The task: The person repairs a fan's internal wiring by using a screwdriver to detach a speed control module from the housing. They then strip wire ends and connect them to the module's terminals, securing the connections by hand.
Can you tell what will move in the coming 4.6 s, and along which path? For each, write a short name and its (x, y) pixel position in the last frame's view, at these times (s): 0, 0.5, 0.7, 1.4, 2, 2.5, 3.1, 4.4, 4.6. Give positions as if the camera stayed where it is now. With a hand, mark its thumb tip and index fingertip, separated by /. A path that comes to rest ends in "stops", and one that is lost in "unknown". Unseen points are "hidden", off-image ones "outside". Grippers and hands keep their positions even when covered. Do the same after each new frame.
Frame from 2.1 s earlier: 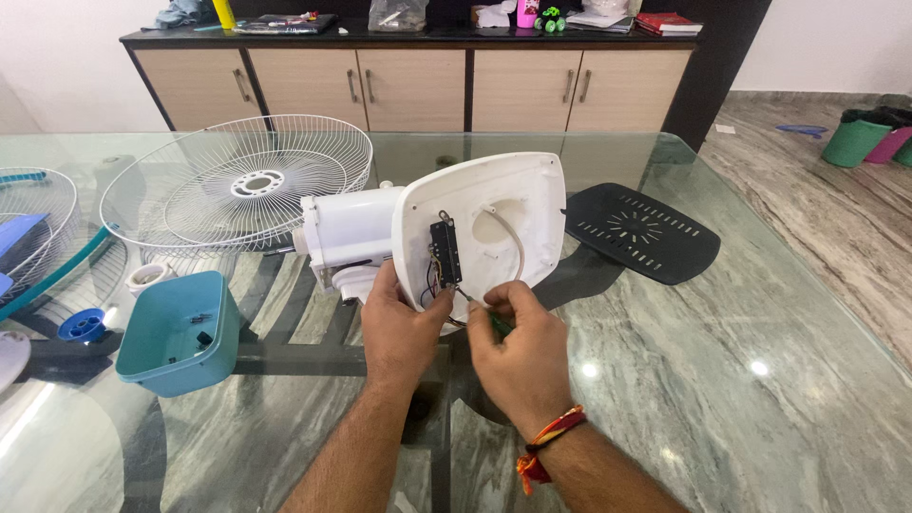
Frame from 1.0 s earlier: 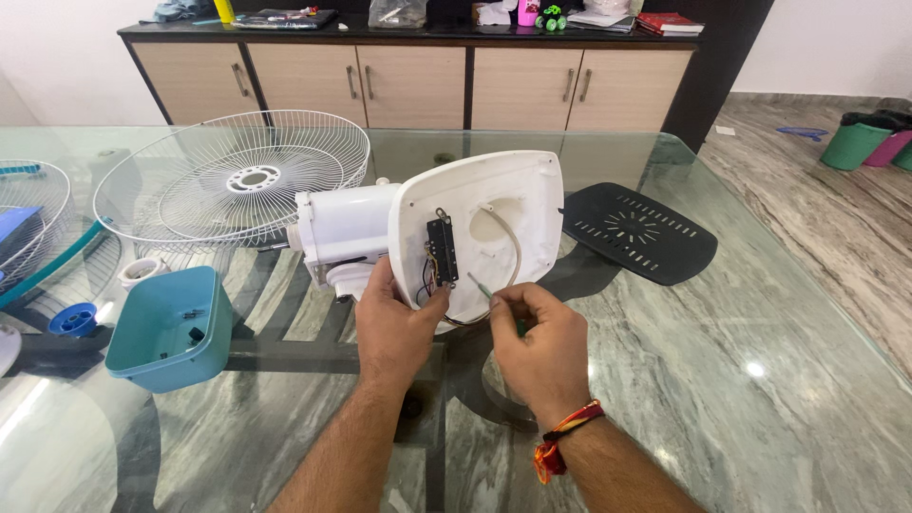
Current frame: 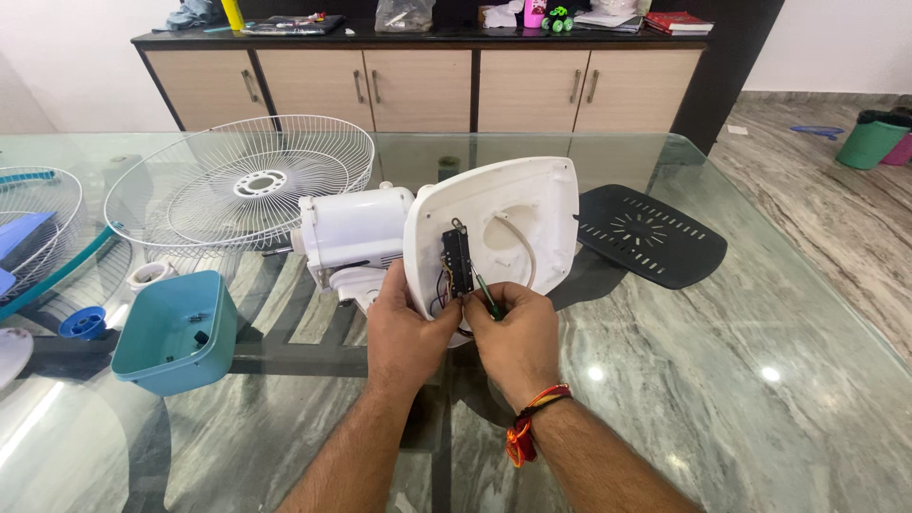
green screwdriver: (490, 301) (490, 302) (490, 301) (488, 301) (488, 300) (487, 301) (486, 301) (494, 298) (514, 277)
right hand: (469, 299)/(471, 306) (465, 299)/(472, 307) (465, 301)/(472, 305) (463, 299)/(470, 304) (465, 301)/(472, 306) (466, 298)/(473, 303) (462, 300)/(468, 303) (476, 298)/(479, 301) (497, 291)/(493, 294)

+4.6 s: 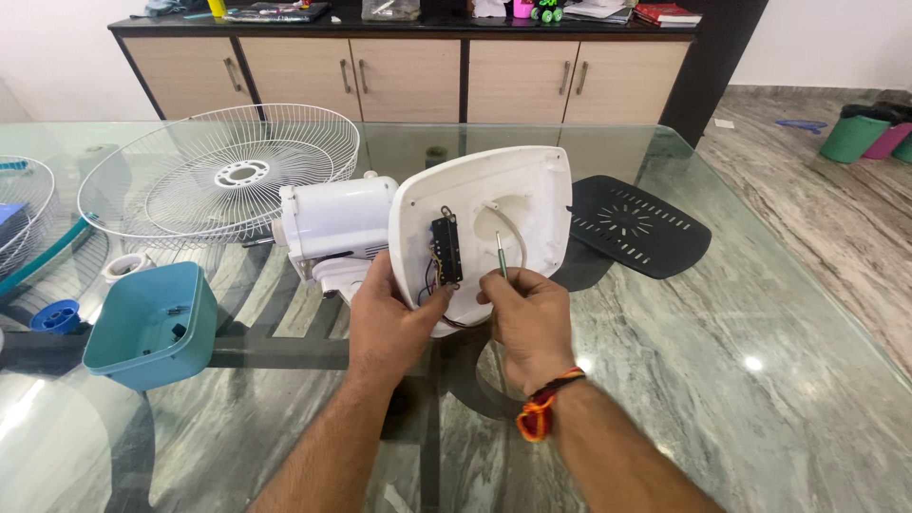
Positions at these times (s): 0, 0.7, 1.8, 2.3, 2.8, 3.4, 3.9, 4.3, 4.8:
white fan base and motor housing: (460, 228) (458, 258) (458, 258) (458, 258) (444, 252) (420, 251) (433, 247) (439, 244) (439, 224)
green screwdriver: (503, 265) (492, 305) (506, 328) (543, 288) (524, 288) (561, 300) (558, 303) (556, 306) (553, 310)
speed switch module with blue buttons: (446, 248) (446, 248) (446, 248) (446, 248) (446, 248) (446, 248) (446, 248) (446, 248) (396, 239)
left hand: (448, 291)/(423, 260) (466, 341)/(465, 299) (169, 319)/(162, 304) (378, 296)/(340, 261) (369, 294)/(354, 263) (337, 290)/(318, 270) (375, 289)/(357, 272) (372, 280)/(372, 273) (366, 277)/(374, 269)
right hand: (486, 279)/(482, 282) (481, 312)/(478, 319) (543, 286)/(479, 318) (539, 279)/(518, 280) (511, 287)/(507, 297) (554, 306)/(554, 285) (573, 312)/(574, 287) (476, 311)/(488, 286) (389, 245)/(419, 241)

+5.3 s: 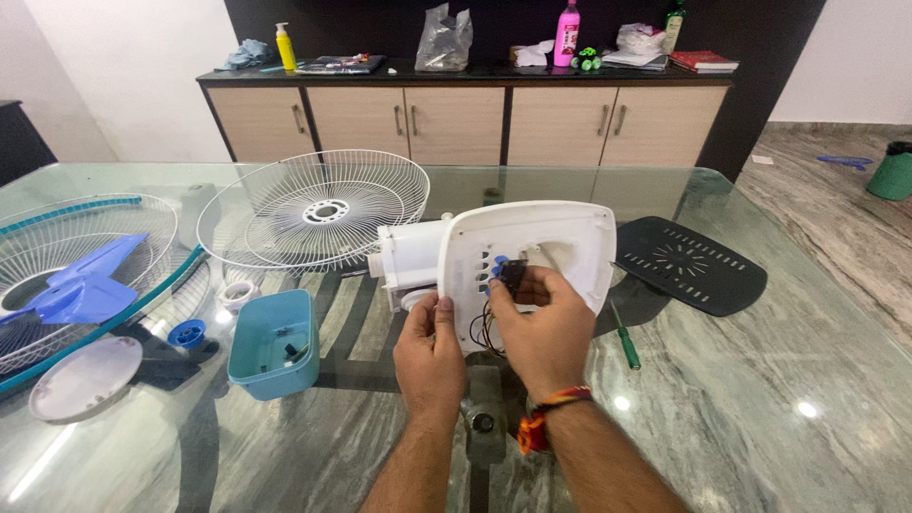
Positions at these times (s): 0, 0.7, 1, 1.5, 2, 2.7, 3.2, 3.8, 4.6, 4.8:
speed switch module with blue buttons: (510, 275) (616, 337) (613, 338) (543, 291) (537, 315) (583, 341) (534, 320) (529, 317) (546, 328) (548, 327)
white cable with coloured wires: (550, 259) (550, 259) (550, 259) (567, 314) (598, 316) (594, 302) (626, 329) (663, 352) (695, 332) (684, 337)
left hand: (444, 298)/(444, 293) (552, 355)/(543, 314) (546, 353)/(542, 327) (498, 311)/(482, 302) (501, 338)/(482, 328) (520, 367)/(501, 351) (492, 342)/(474, 334) (487, 339)/(472, 330) (499, 351)/(484, 339) (504, 351)/(490, 340)
right hand: (497, 289)/(512, 282) (594, 341)/(582, 329) (585, 357)/(574, 325) (526, 394)/(526, 352) (575, 347)/(568, 347) (567, 346)/(574, 317) (606, 338)/(624, 303) (660, 313)/(627, 288) (688, 330)/(676, 317) (670, 327)/(685, 309)

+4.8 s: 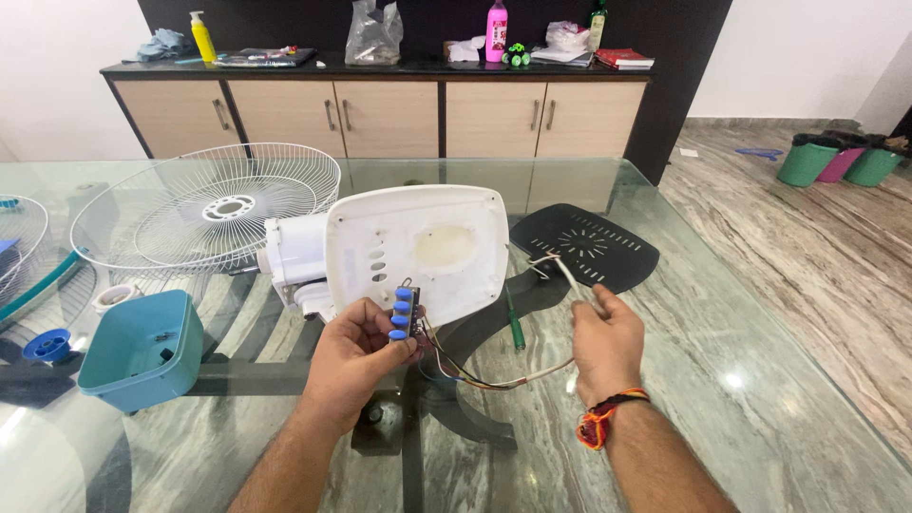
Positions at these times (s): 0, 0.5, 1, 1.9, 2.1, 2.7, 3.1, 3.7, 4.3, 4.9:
speed switch module with blue buttons: (406, 313) (414, 316) (422, 329) (424, 340) (424, 347) (430, 372) (428, 379) (426, 377) (428, 376) (408, 353)
white cable with coloured wires: (587, 316) (582, 337) (595, 334) (592, 331) stops
left hand: (408, 342)/(393, 332) (405, 346)/(392, 331) (413, 364)/(426, 303) (427, 371)/(439, 313) (442, 368)/(444, 309) (441, 357)/(444, 346) (439, 356)/(439, 354) (437, 360)/(437, 355) (430, 369)/(438, 350) (418, 347)/(419, 320)
right hand: (577, 308)/(593, 290) (436, 369)/(447, 340) (466, 360)/(457, 344) (452, 363)/(446, 355) (457, 361)/(451, 349) (455, 356)/(453, 348) (454, 359)/(453, 352) (456, 374)/(453, 367) (459, 365)/(451, 357) (468, 349)/(468, 334)

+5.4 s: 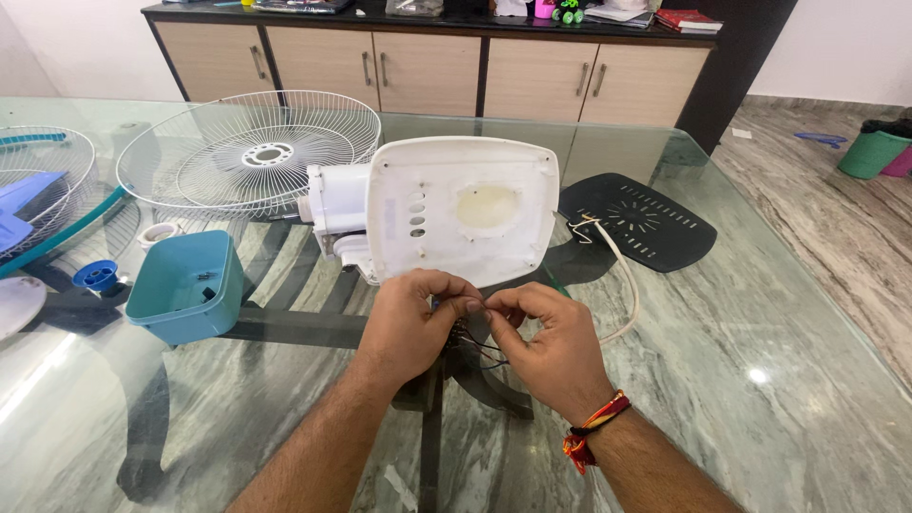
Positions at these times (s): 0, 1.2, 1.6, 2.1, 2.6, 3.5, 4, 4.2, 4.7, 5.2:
speed switch module with blue buttons: (453, 328) hidden (450, 329) (449, 328) (448, 326) (442, 318) (439, 313) (444, 305) (443, 320) (447, 299)
left hand: (469, 302)/(472, 298) (483, 290)/(475, 303) (462, 276)/(463, 308) (477, 301)/(474, 309) (455, 262)/(463, 302) (472, 291)/(464, 309) (477, 311)/(478, 300) (471, 304)/(469, 299) (448, 311)/(434, 283) (459, 323)/(455, 271)
right hand: (490, 317)/(487, 310) (492, 317)/(490, 305) (494, 315)/(496, 310) (490, 321)/(489, 313) (489, 319)/(490, 313) (486, 318)/(488, 310) (487, 315)/(488, 311) (484, 314)/(485, 307) (528, 291)/(527, 289) (491, 337)/(511, 285)

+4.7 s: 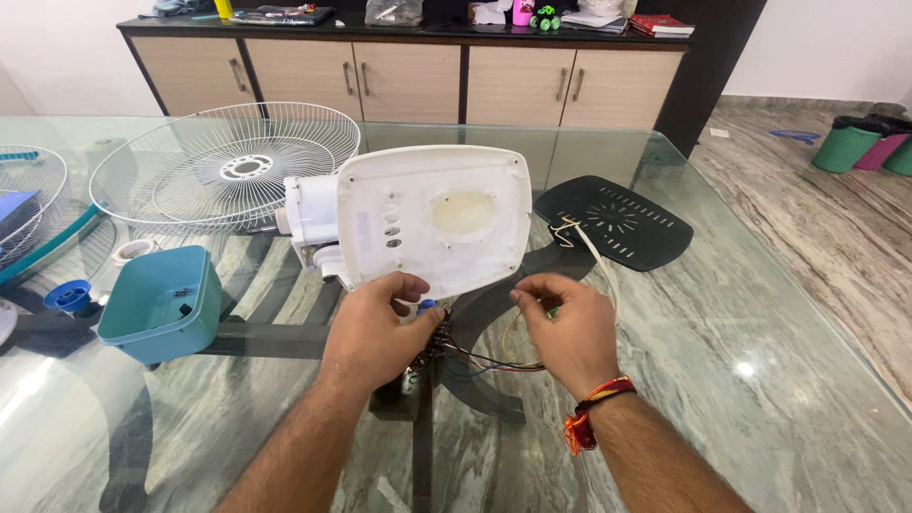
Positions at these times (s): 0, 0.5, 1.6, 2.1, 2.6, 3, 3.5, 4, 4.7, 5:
speed switch module with blue buttons: (432, 328) (435, 306) (453, 298) (452, 305) (454, 313) stops
left hand: (437, 319)/(422, 291) (448, 331)/(443, 278) (465, 325)/(466, 272) (461, 324)/(466, 282) (455, 321)/(466, 289) (439, 309)/(449, 292) (458, 320)/(453, 318) (454, 320)/(452, 319) (452, 312)/(453, 311) (449, 307)/(453, 303)
right hand: (516, 296)/(516, 294) (480, 342)/(500, 290) (472, 330)/(472, 323) (468, 330)/(468, 326) (468, 338)/(468, 329) (471, 333)/(471, 326) (473, 330)/(472, 325) (465, 334)/(468, 324) (472, 329)/(470, 322) (475, 324)/(474, 319)

